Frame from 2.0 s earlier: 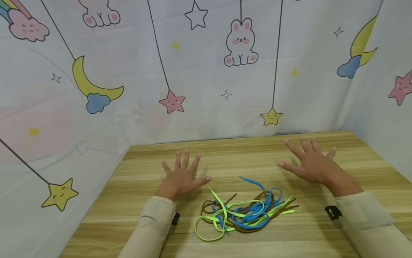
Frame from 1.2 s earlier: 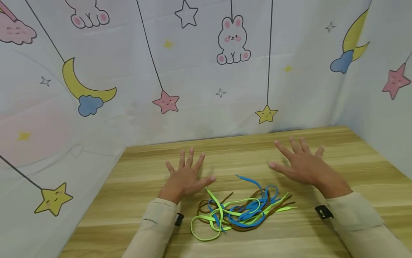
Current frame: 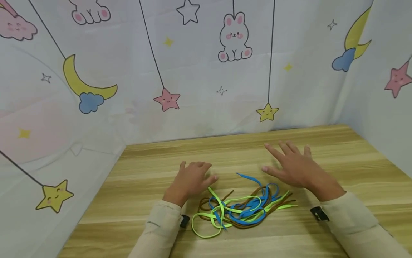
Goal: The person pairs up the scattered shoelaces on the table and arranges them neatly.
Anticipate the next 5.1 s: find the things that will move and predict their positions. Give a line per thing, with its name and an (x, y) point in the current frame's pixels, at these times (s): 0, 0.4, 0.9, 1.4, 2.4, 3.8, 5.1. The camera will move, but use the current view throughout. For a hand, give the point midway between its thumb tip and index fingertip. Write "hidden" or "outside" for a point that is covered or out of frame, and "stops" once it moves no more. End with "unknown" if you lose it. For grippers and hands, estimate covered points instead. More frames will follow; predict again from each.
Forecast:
blue shoelace: (254, 203) (254, 203) (254, 203) (254, 203) (255, 201) (266, 154) (271, 141)
left hand: (211, 170) (220, 174) (226, 180) (232, 188) (233, 189) (244, 183) (209, 157)
right hand: (260, 155) (258, 162) (257, 175) (256, 184) (256, 185) (265, 150) (289, 132)

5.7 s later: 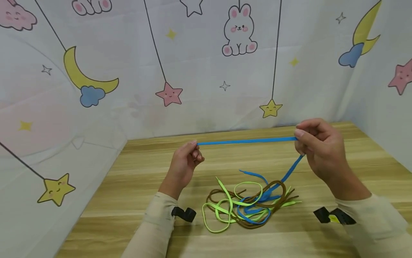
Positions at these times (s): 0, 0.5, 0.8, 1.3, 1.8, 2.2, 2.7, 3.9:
blue shoelace: (267, 140) (263, 137) (263, 136) (263, 138) (265, 137) (263, 137) (260, 139) (255, 146)
left hand: (194, 146) (188, 144) (187, 144) (188, 147) (184, 145) (182, 144) (182, 142) (181, 145)
right hand: (293, 132) (296, 131) (299, 128) (297, 129) (301, 128) (301, 128) (302, 133) (310, 136)

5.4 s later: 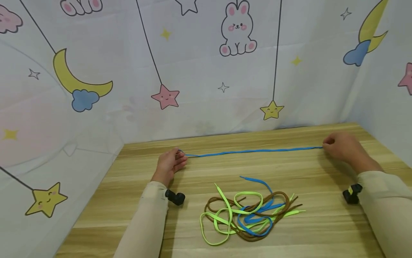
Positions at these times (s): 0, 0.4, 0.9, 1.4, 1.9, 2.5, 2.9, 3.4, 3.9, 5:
left hand: (176, 149) (173, 149) (171, 149) (174, 151) (177, 152) (184, 153) (194, 156) (206, 157) (217, 161) (236, 169)
right hand: (319, 143) (317, 147) (310, 151) (314, 153) (302, 158) (271, 168) (262, 175) (262, 183) (267, 187) (250, 171)

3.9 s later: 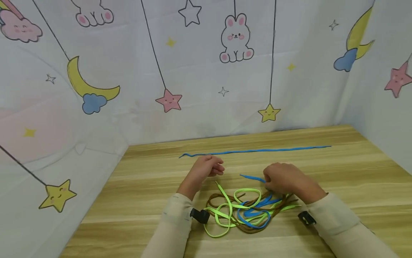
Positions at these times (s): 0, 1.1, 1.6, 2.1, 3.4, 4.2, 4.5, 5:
blue shoelace: (252, 214) (251, 213) (250, 212) (246, 210) (256, 193) (278, 171) (279, 159) (276, 145)
left hand: (217, 160) (236, 167) (237, 170) (236, 174) (229, 176) (216, 166) (204, 161) (186, 154)
right hand: (264, 183) (248, 168) (246, 166) (249, 164) (257, 155) (269, 148) (272, 146) (274, 146)

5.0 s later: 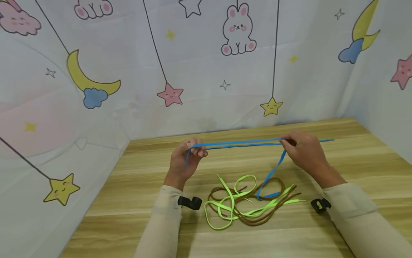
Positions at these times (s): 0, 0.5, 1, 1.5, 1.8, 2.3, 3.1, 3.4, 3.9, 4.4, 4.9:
blue shoelace: (278, 140) (267, 140) (258, 140) (256, 137) (255, 135) (254, 132) (258, 135) (259, 136) (260, 137) stops
left hand: (188, 148) (175, 147) (170, 147) (171, 143) (173, 143) (174, 143) (178, 144) stops
right hand: (276, 140) (278, 140) (280, 140) (281, 140) (285, 136) (290, 126) (304, 125) (309, 127) (312, 126) (316, 127) (319, 129)

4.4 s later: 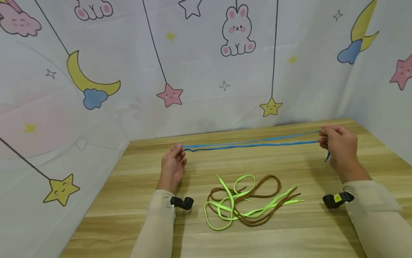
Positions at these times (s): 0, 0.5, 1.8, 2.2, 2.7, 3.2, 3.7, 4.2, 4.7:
blue shoelace: (259, 140) (259, 140) (258, 145) (258, 146) (258, 155) (259, 146) (258, 151) stops
right hand: (315, 128) (318, 130) (318, 138) (319, 138) (318, 138) (325, 137) (329, 137) (332, 135) (331, 132)

